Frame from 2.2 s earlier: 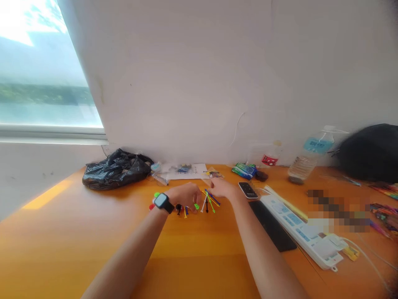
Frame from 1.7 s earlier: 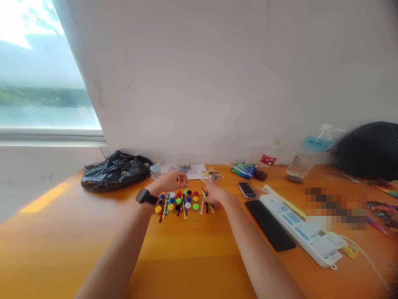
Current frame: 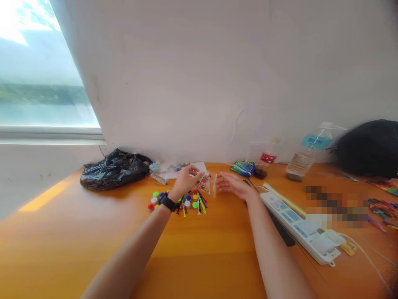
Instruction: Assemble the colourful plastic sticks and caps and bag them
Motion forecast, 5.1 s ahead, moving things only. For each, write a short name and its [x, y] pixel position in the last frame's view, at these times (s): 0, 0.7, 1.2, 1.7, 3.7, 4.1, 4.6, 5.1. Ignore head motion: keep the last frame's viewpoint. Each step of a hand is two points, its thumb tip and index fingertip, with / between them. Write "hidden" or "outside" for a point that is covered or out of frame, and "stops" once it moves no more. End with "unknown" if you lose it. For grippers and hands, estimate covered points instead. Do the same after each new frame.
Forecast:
small clear plastic bag: [208, 183] [210, 179] [208, 179] [212, 170] hidden hidden hidden hidden
green plastic stick: hidden hidden hidden [212, 191] [215, 185] [205, 171] [209, 175] [211, 192]
green plastic cap: hidden hidden hidden [214, 189] hidden [206, 174] [207, 178] hidden
left hand: [204, 173]/[199, 174] [200, 168]/[200, 174] [207, 171]/[207, 175] [191, 158]/[193, 150] [206, 192]/[207, 191] [207, 176]/[208, 174] [209, 181]/[208, 179] [205, 190]/[208, 188]
right hand: [218, 177]/[219, 179] [220, 184]/[217, 177] [225, 185]/[220, 181] [229, 182]/[224, 183] [212, 192]/[218, 190] [207, 173]/[208, 172] [207, 179]/[207, 178] [210, 189]/[212, 187]

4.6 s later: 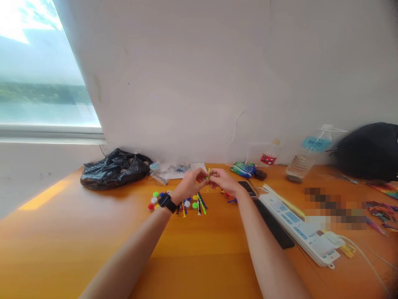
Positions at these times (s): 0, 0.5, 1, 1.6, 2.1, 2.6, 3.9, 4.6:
pile of colourful sticks and caps: [181, 205] [181, 205] [181, 205] [181, 205] [181, 205] [181, 205] [172, 202] [171, 202]
green plastic stick: [209, 175] [211, 192] [211, 196] stops
red plastic stick: hidden hidden [223, 191] [213, 179] [212, 181] [211, 191] hidden [210, 193]
green plastic cap: [207, 179] hidden hidden hidden [203, 193] hidden hidden hidden
left hand: [209, 181]/[208, 180] [205, 190]/[208, 189] [204, 190]/[206, 186] [214, 184]/[216, 176] [211, 178]/[213, 178] [209, 189]/[210, 190] [174, 205]/[177, 189] [170, 205]/[173, 190]
right hand: [207, 179]/[207, 178] [209, 189]/[212, 188] [223, 193]/[222, 189] [213, 173]/[212, 174] [210, 176]/[209, 175] [214, 193]/[217, 190] [197, 199]/[198, 186] [186, 203]/[183, 190]

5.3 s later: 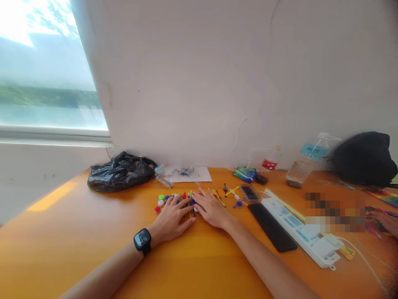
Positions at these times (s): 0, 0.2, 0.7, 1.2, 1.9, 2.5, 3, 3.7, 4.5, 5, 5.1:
pile of colourful sticks and caps: [184, 201] [185, 201] [187, 204] [187, 204] [182, 205] [179, 208] [186, 208] stops
left hand: [194, 219]/[196, 210] [192, 218]/[194, 209] [184, 205]/[186, 193] [186, 206]/[189, 194] [180, 207]/[183, 193] [197, 209]/[201, 202] [204, 200]/[203, 199] [204, 204]/[204, 199] [199, 216]/[207, 220] [200, 208]/[207, 211] [202, 207]/[208, 209]
right hand: [196, 206]/[190, 194] [196, 206]/[189, 195] [197, 204]/[193, 190] [193, 206]/[192, 192] [184, 207]/[184, 193] [221, 197]/[217, 193] [222, 202]/[218, 203] [213, 204]/[207, 201] [236, 193]/[233, 191] [231, 188]/[232, 188] [231, 187]/[231, 187]

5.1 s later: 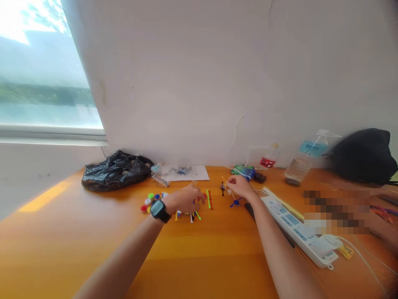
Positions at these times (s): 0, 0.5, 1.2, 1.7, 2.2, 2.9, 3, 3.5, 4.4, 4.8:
yellow plastic stick: [226, 182] [226, 178] [209, 178] [209, 190] [207, 194] stops
white plastic stick: [231, 194] [231, 194] [231, 194] [231, 194] [231, 194] [231, 194] [231, 194] [233, 186] [206, 196] [211, 194]
yellow plastic cap: [227, 186] [220, 183] [207, 179] [197, 186] hidden hidden hidden [199, 201] stops
white plastic cap: [232, 196] [232, 196] [232, 196] [232, 196] [232, 196] [232, 196] [232, 196] [232, 184] [203, 190] [203, 198]
left hand: [196, 206]/[203, 208] [196, 219]/[198, 223] [208, 183]/[210, 177] [201, 193]/[200, 192] [199, 205]/[201, 205] [200, 202]/[202, 200] [199, 201]/[201, 199] [204, 190]/[205, 187] [205, 198]/[204, 198] [202, 196]/[203, 197]
right hand: [227, 185]/[227, 186] [228, 182]/[227, 181] [208, 180]/[209, 180] [207, 192]/[207, 192] [208, 199]/[211, 195] [221, 193]/[218, 189] [227, 194]/[226, 191] [229, 186]/[232, 188] [198, 192]/[200, 194] [203, 187]/[206, 191]

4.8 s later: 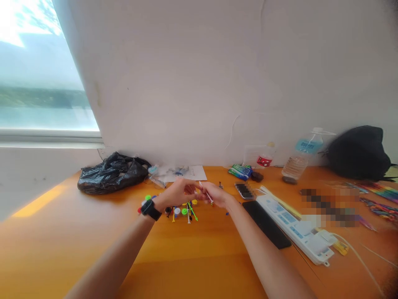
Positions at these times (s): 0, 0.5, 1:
white plastic cap: [197, 198] [196, 209] hidden
left hand: [197, 197]/[198, 197] [198, 214]/[198, 216] [197, 211]/[196, 212]
right hand: [198, 187]/[201, 192] [208, 193]/[208, 193] [208, 197]/[206, 196]

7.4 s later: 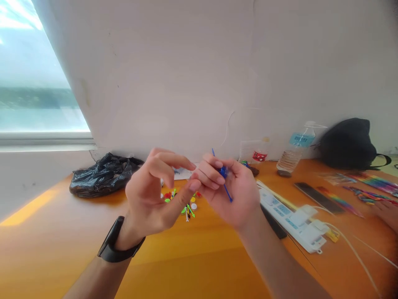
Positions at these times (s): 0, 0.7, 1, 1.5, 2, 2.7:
blue plastic stick with cap: [223, 173] [230, 184] [225, 195] [221, 201] [227, 172] [219, 167]
left hand: [198, 185]/[171, 192] [183, 189]/[147, 196] [190, 190]/[146, 195] [187, 201]/[160, 189] [189, 161]/[171, 164] [196, 171]/[191, 177]
right hand: [215, 160]/[226, 169] [224, 162]/[234, 178] [218, 173]/[227, 189] [213, 179]/[222, 193] [227, 157]/[233, 169] [217, 156]/[217, 164]

